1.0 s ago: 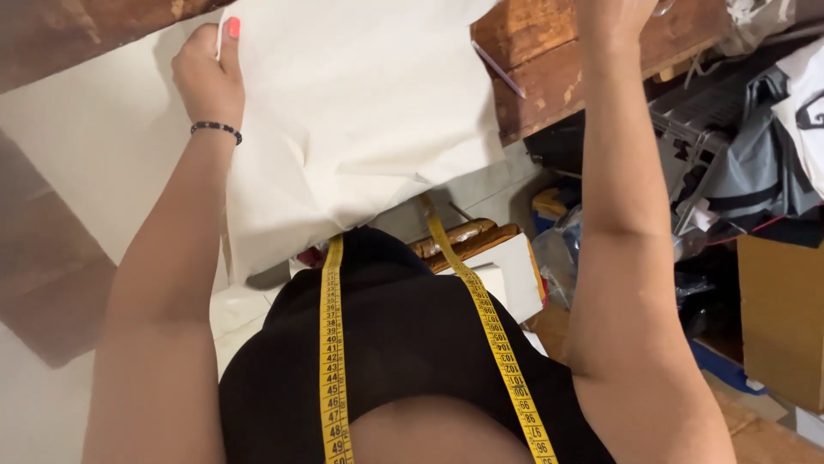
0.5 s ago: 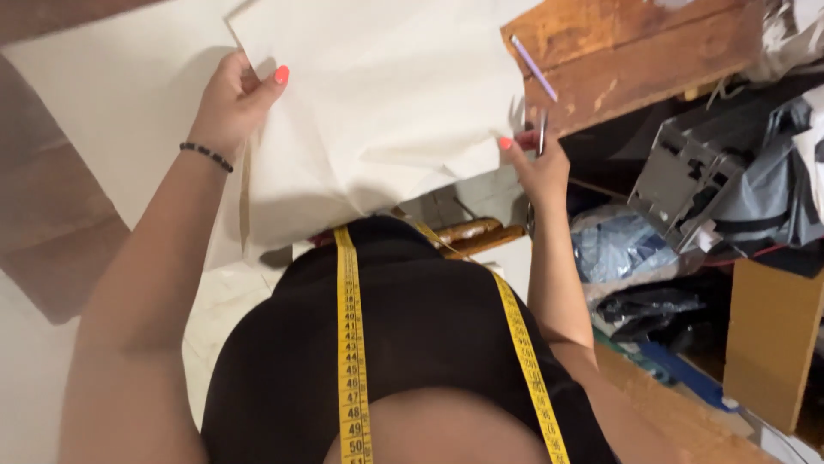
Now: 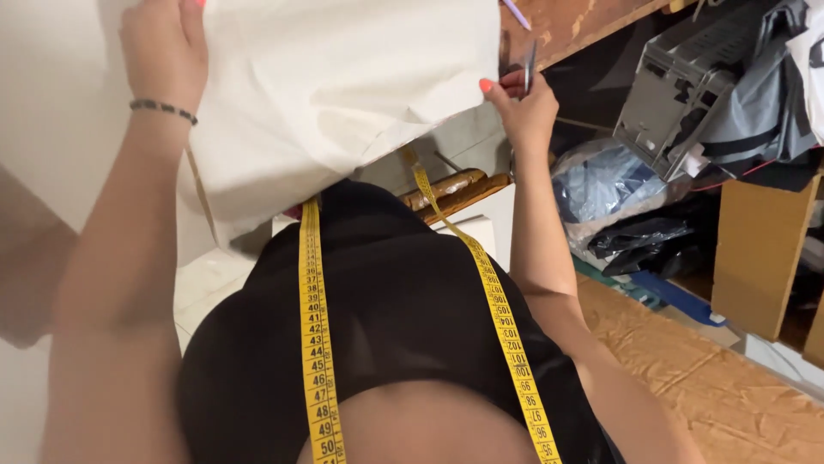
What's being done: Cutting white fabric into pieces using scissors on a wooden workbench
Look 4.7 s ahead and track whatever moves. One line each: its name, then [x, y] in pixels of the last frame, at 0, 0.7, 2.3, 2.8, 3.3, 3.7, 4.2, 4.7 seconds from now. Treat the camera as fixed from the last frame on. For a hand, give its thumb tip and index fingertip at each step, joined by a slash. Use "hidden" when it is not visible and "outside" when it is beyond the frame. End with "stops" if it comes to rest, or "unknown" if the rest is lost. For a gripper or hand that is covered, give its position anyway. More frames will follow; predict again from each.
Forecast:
white fabric: [341, 84] [311, 104] [348, 51] [366, 9] [437, 6] [458, 13] [504, 16] [489, 20]
metal scissors: [529, 77] [531, 84] outside [548, 125] [528, 112] [546, 72] outside outside
left hand: outside/[184, 28] [119, 150]/[119, 175] outside outside outside outside outside outside
right hand: [485, 84]/[504, 86] [499, 83]/[511, 92] outside [496, 168]/[453, 152] [532, 119]/[522, 104] [545, 130]/[521, 89] outside [693, 83]/[705, 22]

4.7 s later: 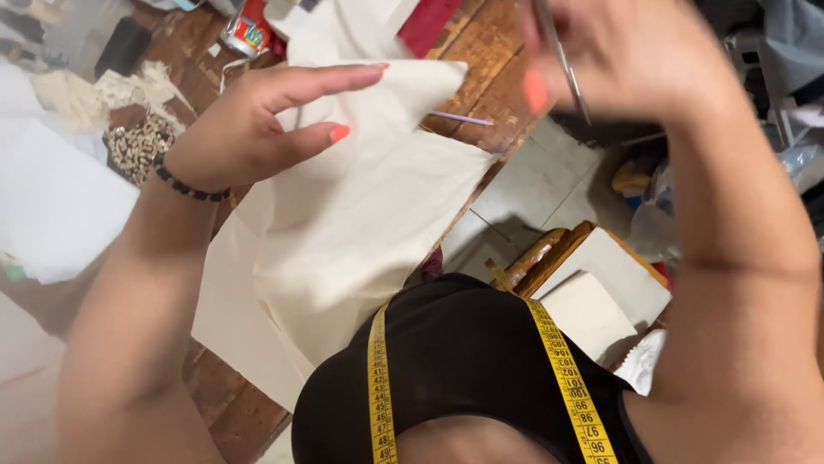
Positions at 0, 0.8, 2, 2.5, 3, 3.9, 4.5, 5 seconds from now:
white fabric: [354, 193] [331, 197] [297, 210] [300, 211] [302, 211] [269, 238] [268, 240] [264, 246]
metal scissors: [560, 54] [559, 172] [448, 163] [452, 157] [428, 151] [413, 154] [409, 149] [392, 144]
left hand: [340, 127]/[375, 82] [311, 135]/[347, 69] [259, 61]/[296, 53] unknown
right hand: [533, 141]/[542, 89] [529, 192]/[546, 158] [460, 212]/[484, 188] [461, 204]/[489, 189] [433, 202]/[461, 168] [426, 206]/[451, 175] [414, 204]/[446, 173] [402, 202]/[436, 183]

